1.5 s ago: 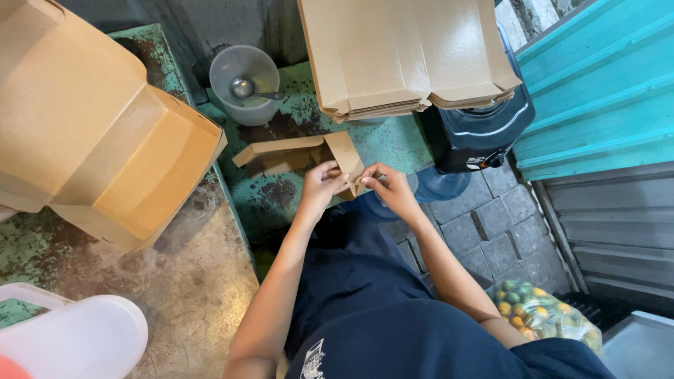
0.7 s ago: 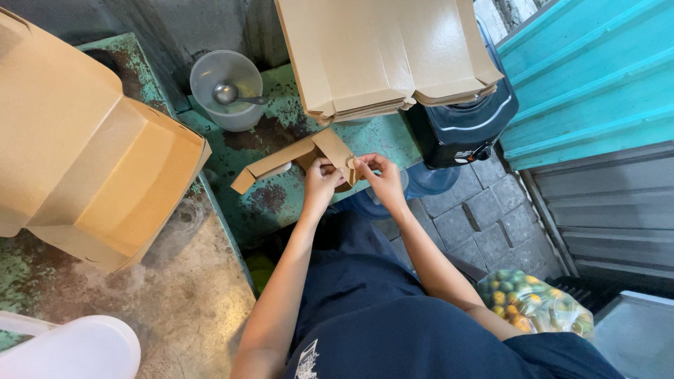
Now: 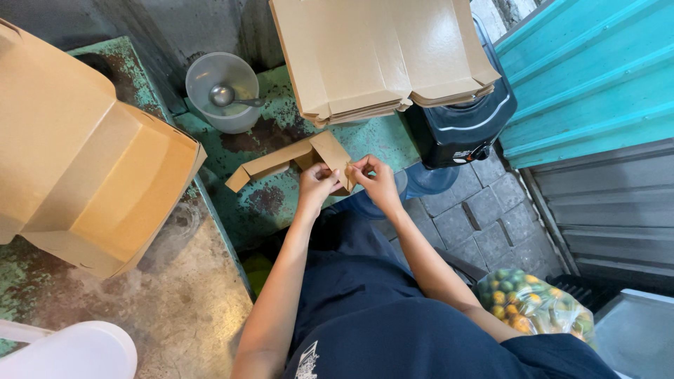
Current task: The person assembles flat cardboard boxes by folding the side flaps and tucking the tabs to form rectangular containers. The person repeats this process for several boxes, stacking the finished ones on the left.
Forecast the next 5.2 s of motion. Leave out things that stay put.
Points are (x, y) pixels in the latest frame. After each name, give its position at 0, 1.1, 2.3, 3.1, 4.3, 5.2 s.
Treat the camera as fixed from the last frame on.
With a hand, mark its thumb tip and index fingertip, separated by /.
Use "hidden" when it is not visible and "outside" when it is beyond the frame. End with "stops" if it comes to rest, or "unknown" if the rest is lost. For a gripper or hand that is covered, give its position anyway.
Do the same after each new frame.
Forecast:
brown cardboard clamshell box: (303, 163) (304, 161) (306, 187) (301, 176) (303, 176) (291, 186)
left hand: (338, 169)/(338, 167) (338, 168)/(339, 167) (285, 166)/(300, 138) (292, 167)/(256, 159) (308, 156)/(302, 154) (312, 157)/(307, 162)
right hand: (352, 169)/(354, 169) (347, 164)/(348, 160) (360, 174)/(357, 160) (329, 159)/(328, 159) (324, 143)/(321, 139) (324, 147)/(322, 141)

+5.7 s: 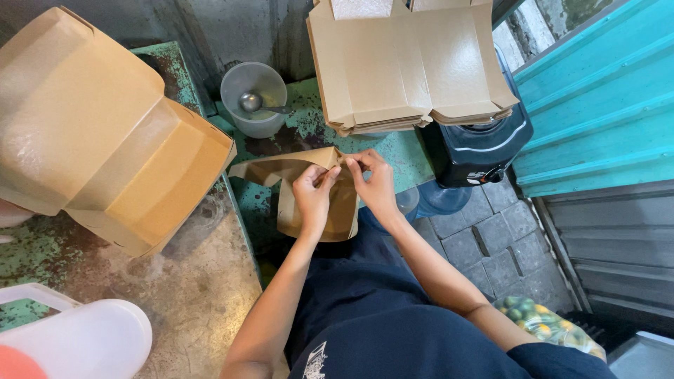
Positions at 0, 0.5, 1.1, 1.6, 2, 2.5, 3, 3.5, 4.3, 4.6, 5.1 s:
brown cardboard clamshell box: (307, 192) (308, 193) (309, 191) (305, 191) (306, 190) (305, 192) (305, 193) (306, 192) (304, 187) (300, 186) (313, 156)
left hand: (337, 168)/(332, 175) (338, 171)/(332, 179) (340, 170)/(334, 178) (341, 171)/(337, 172) (342, 170)/(338, 172) (339, 168)/(333, 177) (340, 168)/(334, 176) (339, 169)/(337, 171) (340, 169)/(339, 167) (333, 166)/(334, 167) (312, 138)/(310, 139)
right hand: (350, 161)/(348, 156) (351, 163)/(350, 158) (350, 162)/(350, 157) (349, 163)/(351, 158) (351, 163)/(352, 159) (348, 163)/(350, 159) (349, 162)/(352, 158) (347, 164)/(347, 158) (344, 165)/(346, 160) (339, 170)/(339, 164) (344, 141)/(338, 132)

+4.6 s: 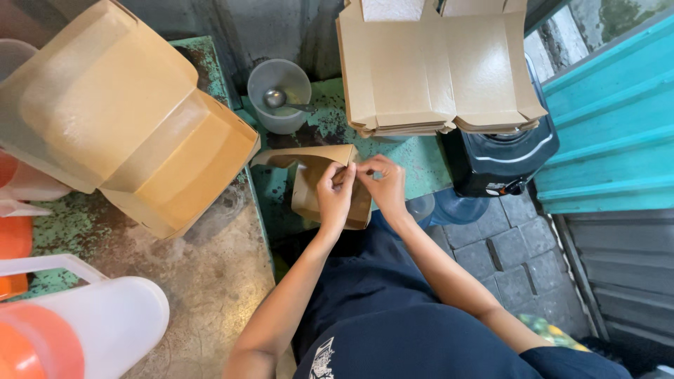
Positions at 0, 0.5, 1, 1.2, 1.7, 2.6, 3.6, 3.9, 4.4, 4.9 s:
brown cardboard clamshell box: (318, 184) (333, 155) (313, 164) (302, 174) (274, 192) (330, 151) (343, 189) (352, 174) (360, 164) (356, 167)
left hand: (352, 167)/(353, 168) (334, 137)/(331, 138) (284, 151)/(291, 147) (253, 176)/(265, 170) (191, 265)/(216, 242) (241, 135)/(249, 123) (332, 157)/(324, 166) (341, 167)/(330, 172) (344, 174)/(335, 176) (353, 181)/(343, 186)
right hand: (357, 171)/(358, 165) (365, 142)/(360, 133) (306, 97)/(293, 81) (293, 101)/(281, 97) (278, 116)/(252, 109) (340, 104)/(319, 82) (358, 168)/(357, 165) (358, 180)/(359, 173) (355, 191)/(357, 183) (358, 195)/(359, 187)

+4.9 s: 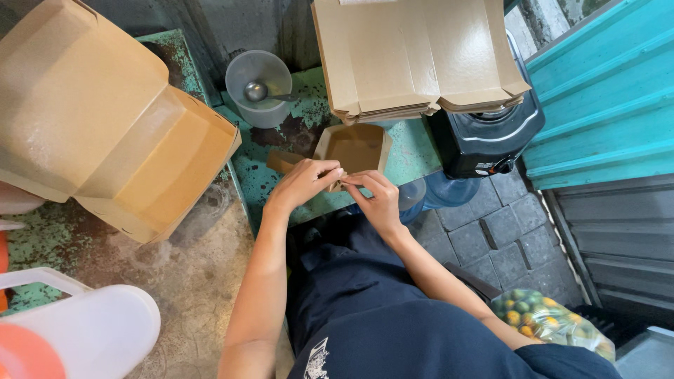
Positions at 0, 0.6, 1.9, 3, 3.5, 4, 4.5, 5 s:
left hand: (340, 170)/(331, 176) (343, 175)/(342, 176) (345, 176)/(348, 174) (341, 176)/(352, 164) (344, 174)/(349, 135) stops
right hand: (347, 184)/(347, 176) (351, 186)/(349, 178) (352, 191)/(352, 186) (347, 189)/(346, 181) (351, 186)/(352, 179) (354, 190)/(363, 190) stops

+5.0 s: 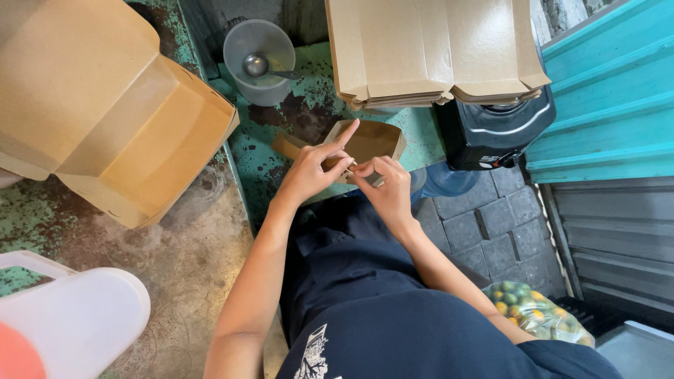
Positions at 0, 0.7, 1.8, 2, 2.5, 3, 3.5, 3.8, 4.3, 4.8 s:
brown cardboard clamshell box: (353, 147) (350, 146) (361, 183) (346, 200) (363, 157) (84, 27) (124, 84) (121, 100) (125, 115) (83, 117)
left hand: (351, 164)/(355, 119) (354, 169)/(352, 110) (346, 162)/(324, 99) (340, 159)/(315, 95) (269, 148)/(239, 94) (98, 126)/(33, 129) (91, 151)/(96, 149) (76, 157)/(58, 147) (91, 163)/(44, 171) (341, 105)/(313, 70)
right hand: (356, 176)/(365, 174) (356, 179)/(364, 179) (349, 165)/(347, 171) (353, 179)/(350, 180) (393, 207)/(392, 193) (138, 175)/(103, 152) (241, 133)/(223, 135) (239, 156)/(225, 158) (236, 181)/(216, 170) (470, 59)/(480, 40)

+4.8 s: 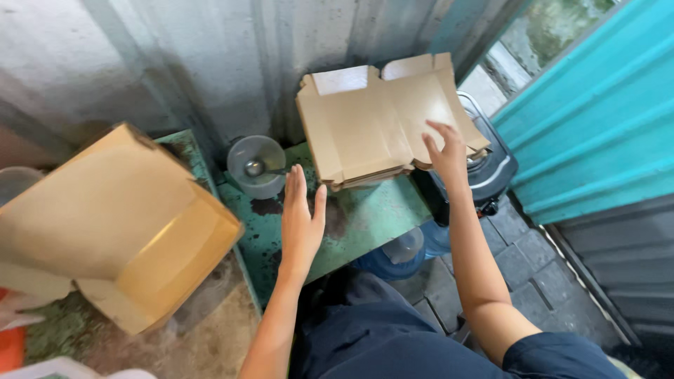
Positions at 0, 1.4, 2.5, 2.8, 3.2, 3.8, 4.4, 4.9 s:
flat brown cardboard box blank: (388, 118) (411, 96) (378, 192) (372, 195) (338, 233) (356, 248) (334, 255) (331, 264)
left hand: (322, 189)/(297, 166) (324, 161)/(322, 157) (290, 180)/(297, 173) (282, 196)/(287, 183) (304, 223)/(319, 210) (316, 210)/(318, 195) (302, 207)/(302, 199) (315, 211)/(319, 199)
right hand: (423, 134)/(427, 119) (499, 106)/(497, 100) (466, 223)/(454, 218) (463, 216)/(479, 189) (420, 235)/(434, 172) (359, 220)/(342, 207) (328, 233)/(314, 216) (334, 208)/(331, 215)

